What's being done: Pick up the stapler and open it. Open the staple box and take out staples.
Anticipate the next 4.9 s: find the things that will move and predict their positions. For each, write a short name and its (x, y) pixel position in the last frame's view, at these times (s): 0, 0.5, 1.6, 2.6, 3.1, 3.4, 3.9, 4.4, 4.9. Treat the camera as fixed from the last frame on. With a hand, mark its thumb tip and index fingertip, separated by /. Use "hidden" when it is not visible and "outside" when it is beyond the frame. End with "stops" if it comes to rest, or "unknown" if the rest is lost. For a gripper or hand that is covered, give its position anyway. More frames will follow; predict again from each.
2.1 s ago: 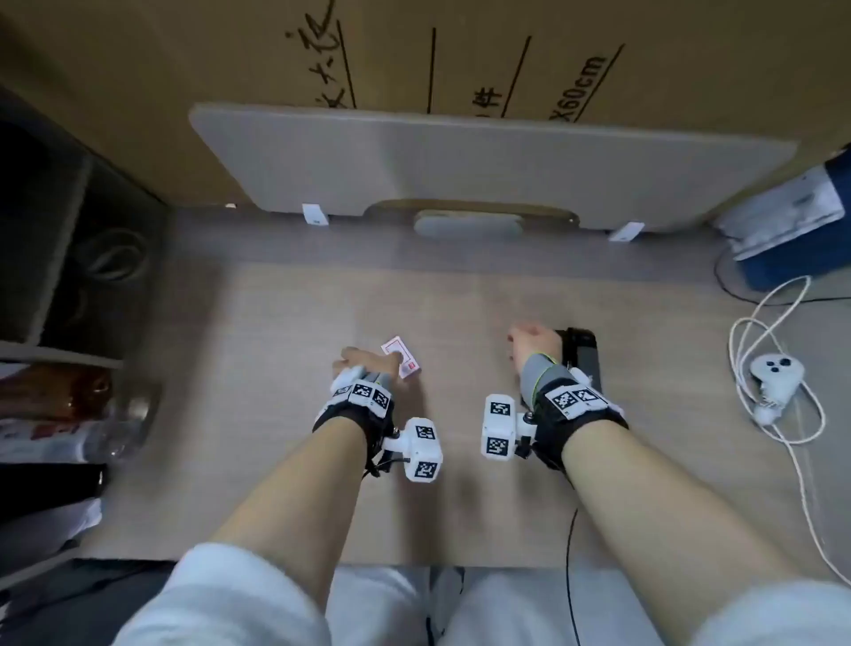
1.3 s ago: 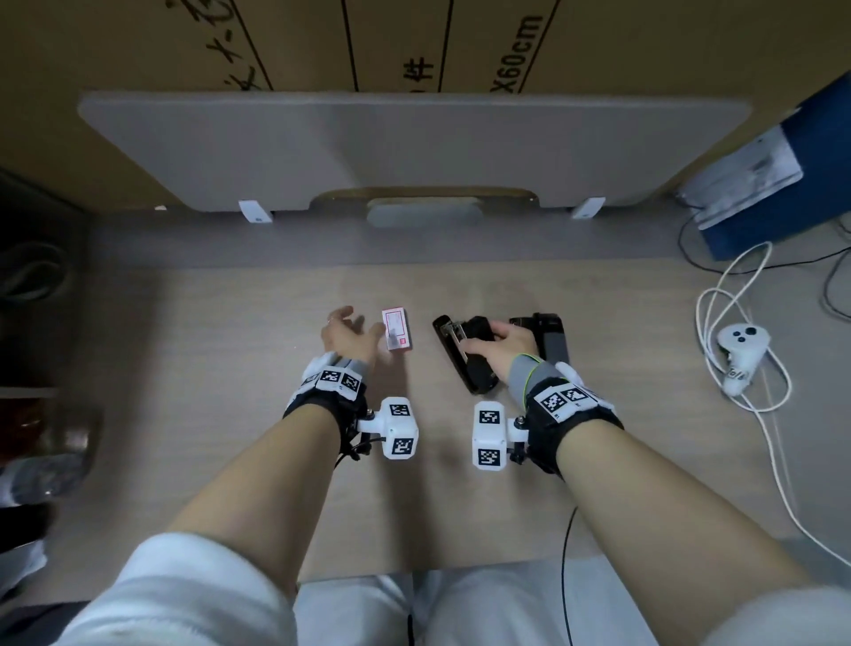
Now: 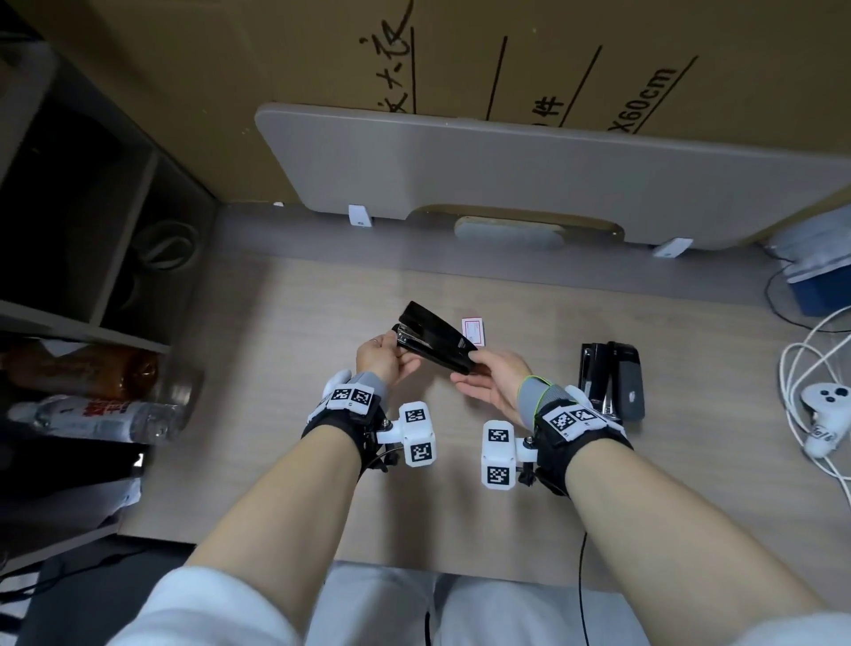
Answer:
red and white staple box: (472, 332) (472, 332) (472, 332) (472, 332) (449, 331) (416, 346) (419, 341) (412, 347) (395, 347)
black stapler: (436, 338) (434, 340) (477, 375) (469, 381) stops
left hand: (391, 335)/(405, 341) (394, 339)/(403, 341) (455, 371)/(447, 382) (401, 361)/(407, 359) (413, 350)/(405, 363) (400, 338)/(417, 352) (405, 345)/(416, 333) (394, 357)/(406, 337) (376, 331)/(389, 337)
right hand: (471, 358)/(459, 358) (467, 358)/(460, 346) (470, 395)/(459, 362) (464, 355)/(485, 337) (451, 356)/(460, 349) (424, 368)/(422, 347) (421, 367)/(415, 329) (433, 351)/(424, 331) (439, 347)/(424, 332)

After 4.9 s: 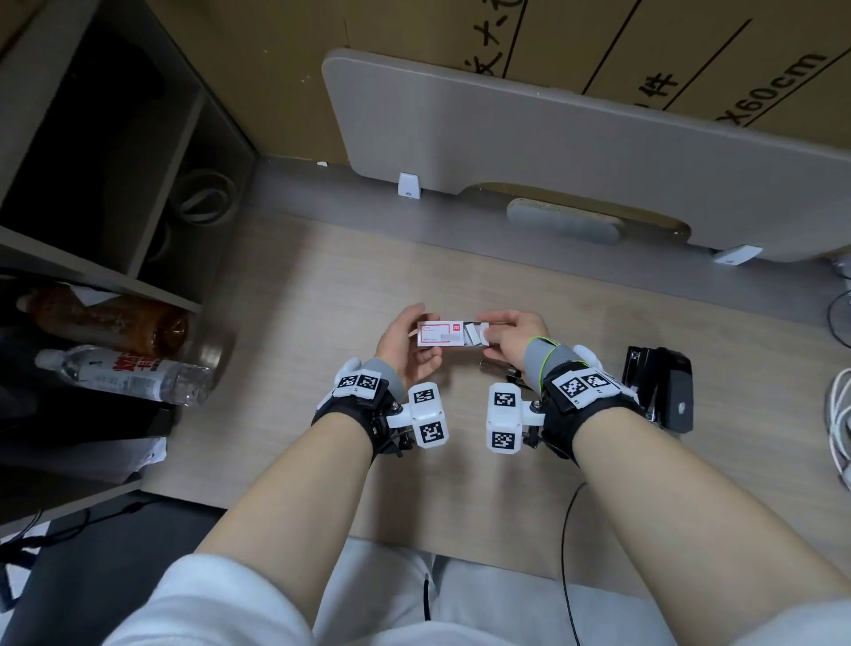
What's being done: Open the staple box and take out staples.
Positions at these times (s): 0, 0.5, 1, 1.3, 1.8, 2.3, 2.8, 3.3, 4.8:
red and white staple box: (445, 333) (449, 328) (447, 313) (446, 309) (451, 314) (447, 323) (437, 326) stops
silver staple strip: hidden hidden hidden hidden hidden (481, 309) (470, 319) (465, 345) (504, 372)
left hand: (427, 314)/(440, 322) (443, 325)/(438, 319) (444, 308)/(438, 304) (444, 304)/(438, 298) (450, 309)/(443, 300) (446, 318)/(440, 310) (424, 320)/(420, 305) (461, 344)/(458, 345) (502, 377)/(499, 378)
right hand: (490, 337)/(476, 320) (486, 322)/(493, 313) (468, 311)/(478, 315) (465, 301)/(478, 311) (474, 305)/(482, 314) (475, 318)/(489, 326) (475, 332)/(475, 328) (462, 351)/(472, 355) (508, 383)/(510, 372)

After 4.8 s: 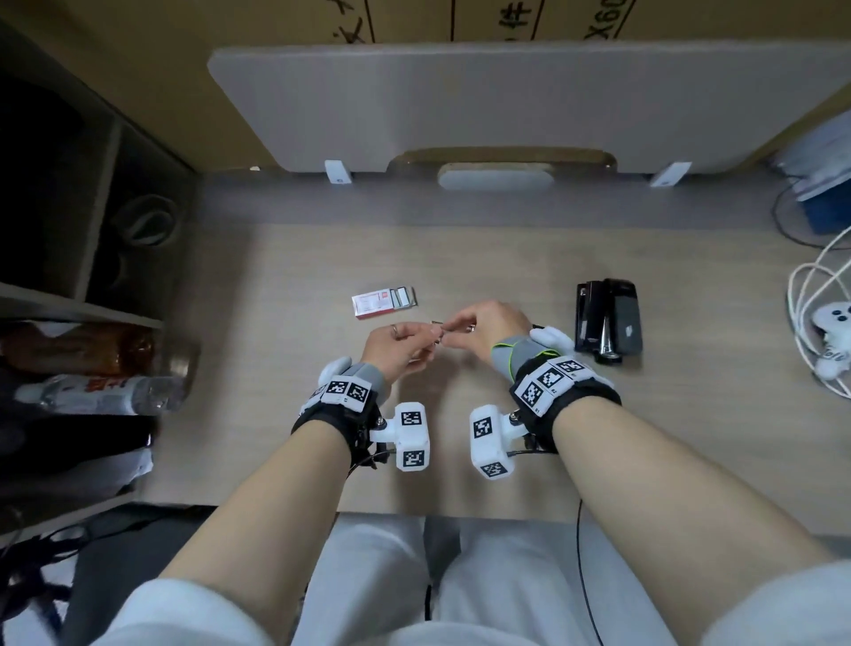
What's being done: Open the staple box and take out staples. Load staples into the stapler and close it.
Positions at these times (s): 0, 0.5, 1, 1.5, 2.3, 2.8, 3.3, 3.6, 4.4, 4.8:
black stapler: (468, 328) (492, 334) (493, 336) (493, 337) (492, 335) (493, 328) (499, 334) (500, 335) (491, 335) (493, 336)
silver staple strip: (440, 326) (444, 320) (439, 324) (441, 325) (437, 326) (442, 315) (460, 325) (457, 328) (452, 329) (450, 329)
left hand: (438, 331)/(437, 333) (422, 330)/(423, 333) (429, 325)/(429, 327) (434, 328)/(431, 331) (416, 321)/(422, 324) (426, 318)/(424, 315) (443, 327)/(444, 329) (440, 326)/(443, 326) (458, 328)/(450, 327) (427, 326)/(432, 332)
right hand: (444, 335)/(447, 326) (444, 321)/(450, 317) (439, 323)/(441, 317) (441, 325)/(445, 319) (449, 318)/(447, 311) (443, 320)/(451, 315) (469, 327)/(466, 322) (470, 328)/(465, 325) (474, 342)/(481, 311) (487, 345)/(540, 311)

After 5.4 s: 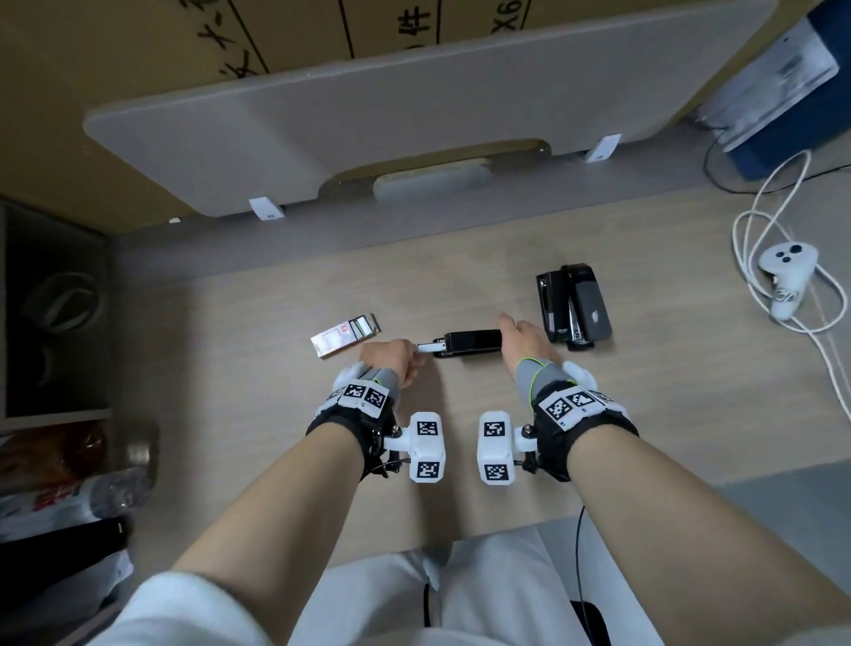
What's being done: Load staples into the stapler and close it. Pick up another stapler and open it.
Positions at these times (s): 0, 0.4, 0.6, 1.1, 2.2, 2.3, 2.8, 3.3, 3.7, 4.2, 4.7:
black stapler: (469, 342) (473, 344) (477, 344) (483, 337) (479, 283) stops
black stapler with grey top: (586, 304) (586, 304) (586, 304) (586, 304) (576, 279) (580, 289) (596, 275) (421, 357) (404, 387) (370, 384) (409, 386)
left hand: (413, 353)/(419, 359) (427, 366)/(442, 353) (432, 364)/(444, 354) (442, 351)/(453, 341) (451, 347)/(456, 348) (446, 350)/(451, 351) (474, 327)/(476, 324) (403, 342)/(412, 357) (402, 410)/(396, 395) (336, 375)/(354, 390) (338, 405)/(345, 410)
right hand: (506, 317)/(511, 337) (511, 302)/(508, 336) (514, 304)/(515, 337) (513, 354)/(508, 323) (570, 305)/(591, 278) (577, 322)/(600, 285) (598, 306)/(629, 273) (461, 347)/(423, 339) (407, 364)/(430, 358) (379, 400)/(361, 366) (460, 376)/(453, 352)

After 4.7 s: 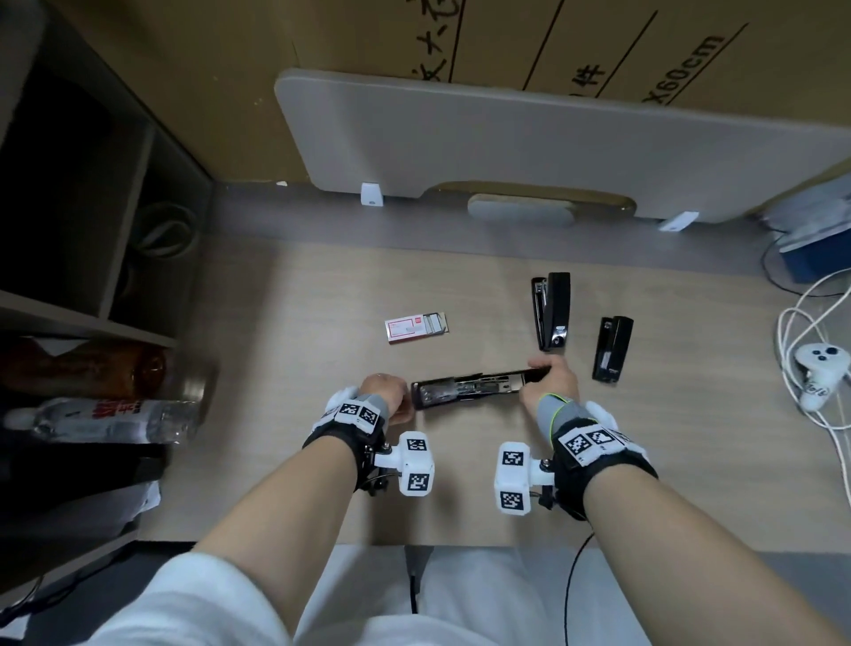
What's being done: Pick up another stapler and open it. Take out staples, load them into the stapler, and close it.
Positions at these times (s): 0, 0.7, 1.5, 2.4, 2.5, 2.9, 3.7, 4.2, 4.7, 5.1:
black stapler with grey top: (476, 386) (489, 355) (490, 376) (503, 380) (504, 379) stops
silver staple strip: hidden hidden hidden hidden hidden hidden hidden (437, 318) (434, 313) (430, 350)
left hand: (404, 389)/(412, 394) (475, 331)/(462, 351) (421, 387)/(419, 398) (422, 387)/(424, 389) (423, 387)/(425, 388) (426, 374)/(421, 375) (400, 329)/(390, 322) (400, 329)/(386, 326) (394, 303)/(395, 319) (424, 344)/(435, 353)
right hand: (526, 388)/(524, 365) (489, 375)/(489, 345) (522, 396)/(518, 368) (558, 394)/(560, 372) (565, 394)/(563, 373) (581, 355)/(592, 325) (438, 322)/(440, 324) (439, 327)/(448, 338) (429, 316)/(444, 323) (428, 356)/(432, 351)

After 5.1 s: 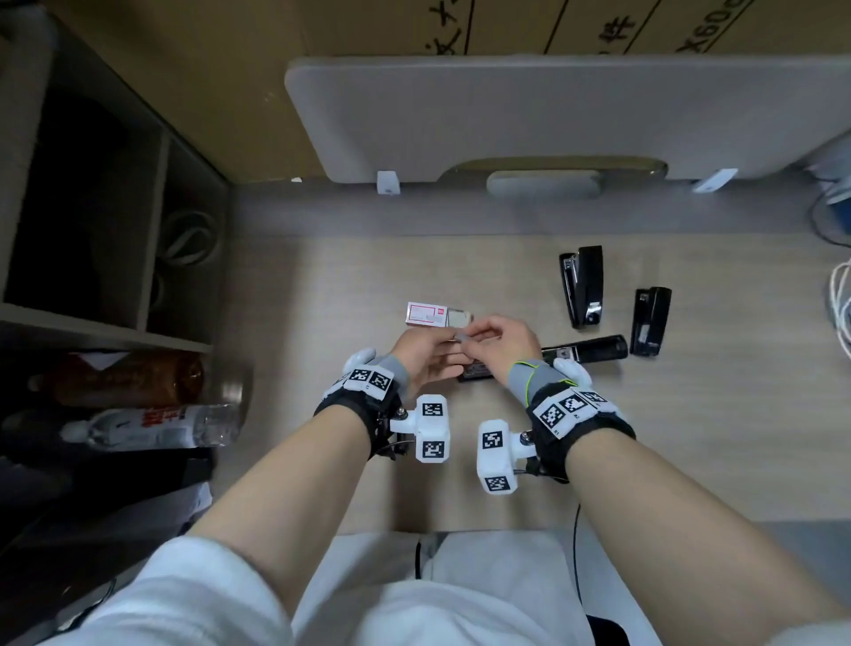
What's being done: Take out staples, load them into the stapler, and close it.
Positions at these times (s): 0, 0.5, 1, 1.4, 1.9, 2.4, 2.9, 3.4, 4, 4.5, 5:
silver staple strip: (461, 337) (474, 368) (466, 379) (462, 376) (466, 376) (478, 374) (482, 378) (481, 378) (482, 368) (475, 370) (475, 370)
left hand: (456, 332)/(468, 339) (477, 359)/(477, 367) (462, 373)/(463, 376) (457, 370)/(460, 376) (460, 367)/(465, 375) (475, 367)/(475, 382) (476, 367)/(480, 377) (471, 375)/(469, 375) (462, 370)/(464, 371) stops
right hand: (460, 343)/(464, 338) (462, 374)/(472, 367) (459, 389)/(462, 378) (457, 386)/(455, 376) (468, 370)/(469, 373) (477, 357)/(479, 367) (483, 367)/(485, 366) (477, 383)/(477, 374) (483, 371)/(477, 365) (483, 365)/(485, 353) (491, 367)/(481, 353)

